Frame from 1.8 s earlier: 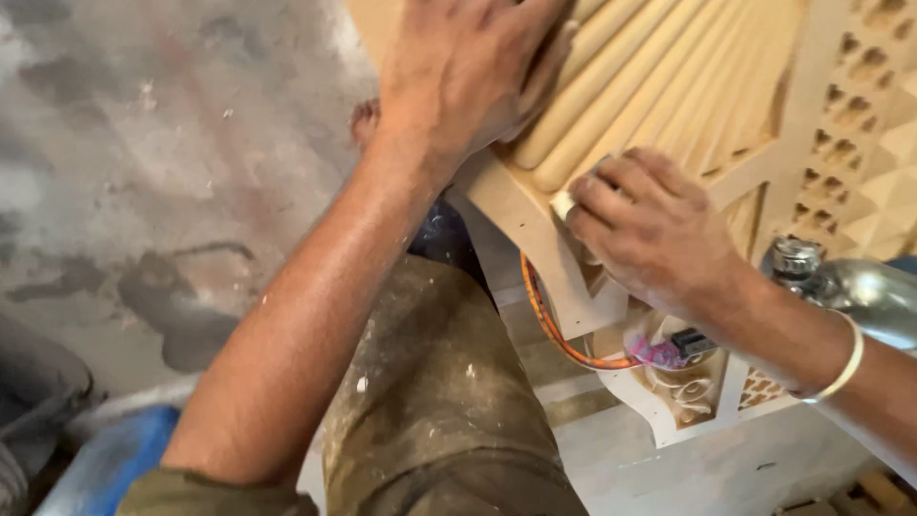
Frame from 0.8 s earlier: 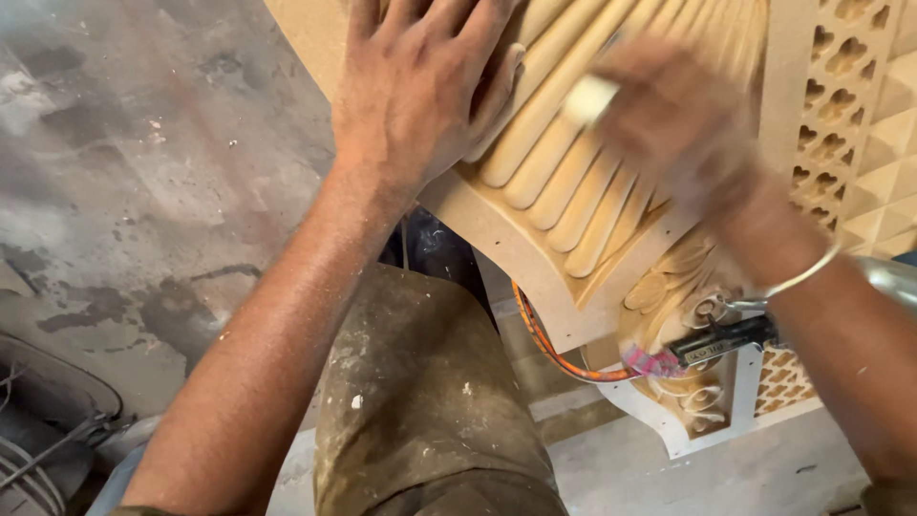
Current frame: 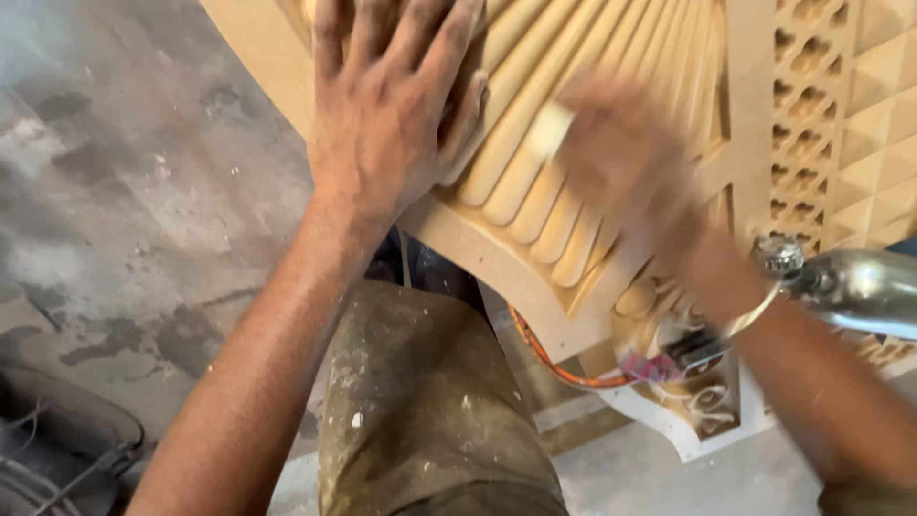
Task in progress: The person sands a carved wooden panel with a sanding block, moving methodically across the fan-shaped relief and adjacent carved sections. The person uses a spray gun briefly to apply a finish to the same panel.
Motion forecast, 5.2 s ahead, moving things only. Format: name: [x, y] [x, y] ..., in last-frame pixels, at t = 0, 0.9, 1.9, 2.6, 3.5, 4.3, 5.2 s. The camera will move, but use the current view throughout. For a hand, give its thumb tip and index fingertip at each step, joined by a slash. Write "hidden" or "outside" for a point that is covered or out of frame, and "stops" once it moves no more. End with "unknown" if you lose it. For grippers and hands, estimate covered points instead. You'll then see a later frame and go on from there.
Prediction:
small dark sandpaper block: hidden [582, 83] [533, 137] hidden hidden [603, 25] [569, 83]
left hand: [457, 77]/outside [451, 65]/outside [545, 119]/[522, 113] [546, 54]/[526, 33] [552, 69]/[555, 48] [563, 62]/[604, 58] [529, 158]/[565, 163]
right hand: [556, 171]/[551, 169] [547, 189]/[551, 182] [644, 68]/[645, 45] [661, 61]/[665, 24] [653, 92]/[677, 56] [739, 82]/[818, 55] [751, 68]/[776, 57]

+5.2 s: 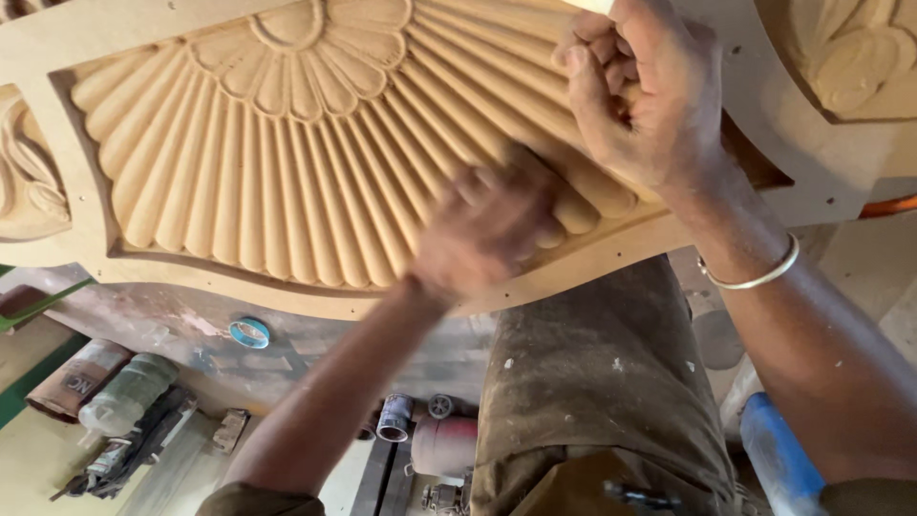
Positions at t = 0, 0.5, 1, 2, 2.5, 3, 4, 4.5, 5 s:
small dark sandpaper block: [527, 159] [539, 193] [542, 199] [479, 93] [619, 160] [465, 60] [567, 116] [552, 119] [595, 140]
left hand: [563, 212]/[575, 203] [549, 240]/[590, 234] [540, 223]/[572, 224] [516, 135]/[527, 118] [589, 256]/[624, 196] [584, 216]/[560, 99] [583, 200]/[612, 172] [578, 176]/[590, 154] [583, 163]/[587, 156]
right hand: [574, 33]/[566, 24] [563, 33]/[579, 59] [570, 34]/[589, 90] outside/[659, 11] unknown

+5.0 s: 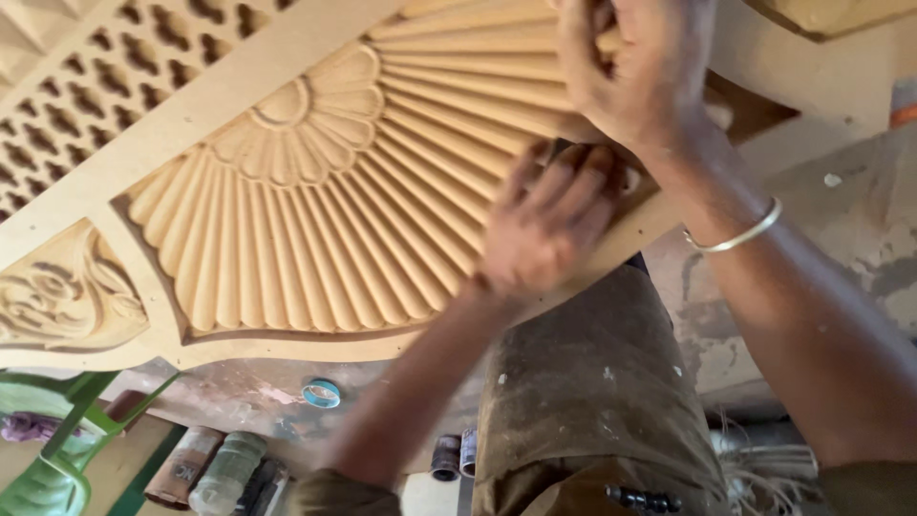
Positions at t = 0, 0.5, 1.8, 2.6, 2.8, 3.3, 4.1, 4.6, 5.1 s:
small dark sandpaper block: [562, 152] [447, 100] [571, 157] [460, 168] [503, 173] [597, 185] [483, 175] [395, 99] [352, 192]
left hand: [556, 175]/[558, 168] [475, 120]/[484, 116] [468, 163]/[437, 116] [413, 173]/[352, 125] [408, 171]/[348, 123] [413, 168]/[346, 119] [387, 166]/[330, 122] [392, 170]/[341, 127] [504, 298]/[438, 252]
right hand: outside/[593, 28] outside/[608, 24] [569, 164]/[572, 148] [421, 135]/[422, 128] [411, 125]/[407, 114] [578, 161]/[575, 152] [418, 130]/[416, 121] [411, 115]/[408, 99] [369, 169]/[349, 177]

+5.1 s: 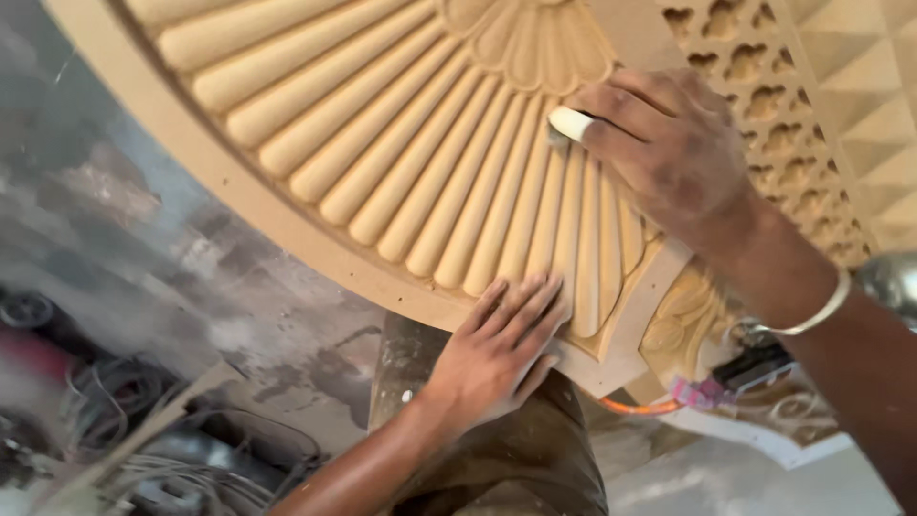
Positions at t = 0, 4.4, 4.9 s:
small dark sandpaper block: [560, 135] [531, 277] [533, 261]
left hand: [561, 331]/[568, 261] [448, 215]/[430, 201] [460, 212]/[443, 206]
right hand: [602, 161]/[596, 145] [554, 271]/[550, 275] [528, 280]/[524, 275]

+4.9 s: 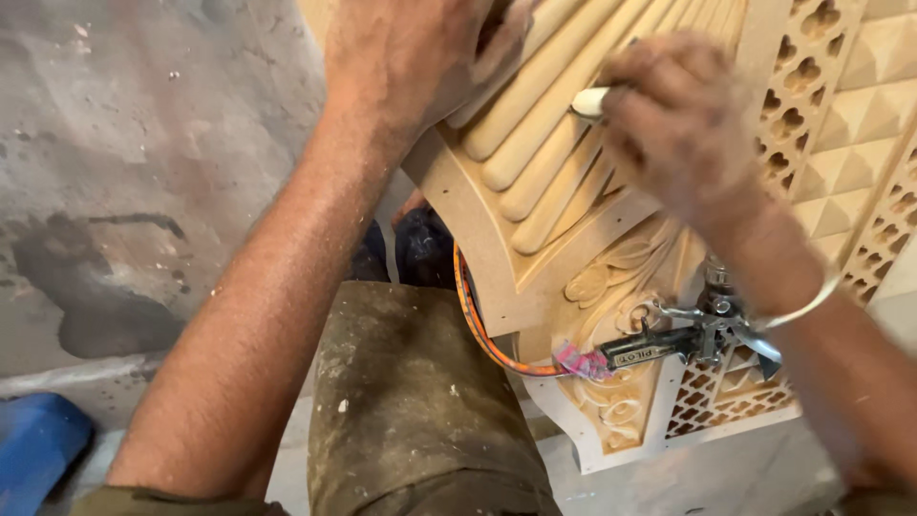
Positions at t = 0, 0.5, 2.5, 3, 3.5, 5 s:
small dark sandpaper block: [595, 110] [522, 179] [497, 200] [607, 28] [508, 151] [593, 89]
right hand: [573, 139]/[575, 129] [537, 174]/[534, 178] [511, 178]/[485, 177] [555, 207]/[544, 185] [541, 167]/[538, 162] [638, 133]/[664, 93]

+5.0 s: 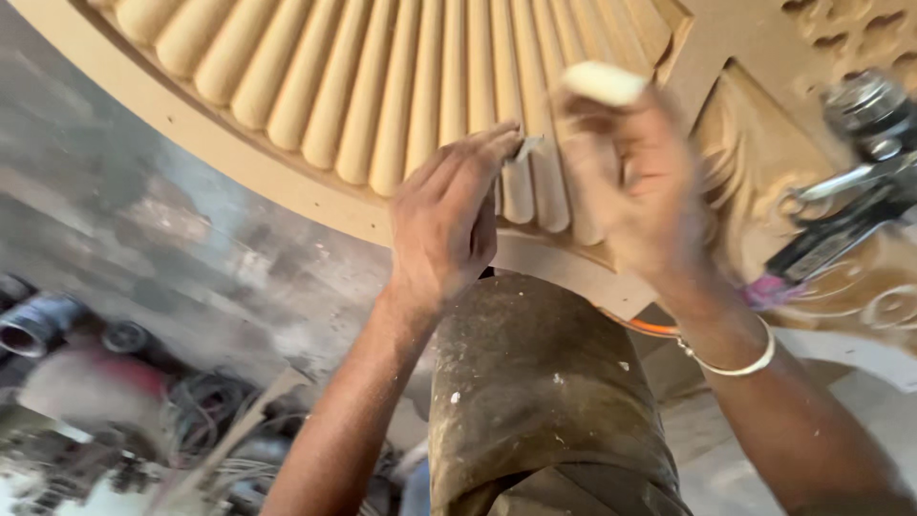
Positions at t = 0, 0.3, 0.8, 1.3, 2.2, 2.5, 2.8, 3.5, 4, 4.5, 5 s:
small dark sandpaper block: [519, 146] [561, 182] [640, 186] [661, 124] [662, 199] [676, 211] [702, 62] [692, 57] [695, 126] [688, 142] [664, 103]
left hand: [476, 186]/[499, 144] [565, 237]/[602, 219] [620, 215]/[643, 224] [649, 223]/[671, 187] [637, 243]/[654, 247] [671, 251]/[692, 252] [687, 113]/[708, 109] [674, 138]/[693, 129] [684, 141]/[697, 127] [704, 152]/[710, 110] [621, 25]/outside
right hand: [588, 149]/[592, 109] [711, 169]/[728, 139] [751, 223]/[758, 211] [754, 220]/[763, 209] [778, 224]/[794, 209] [780, 223]/[793, 210] [789, 226]/[801, 217] [758, 229]/[764, 213] [767, 214]/[778, 201] [679, 152]/[706, 146] [647, 97]/[674, 84]

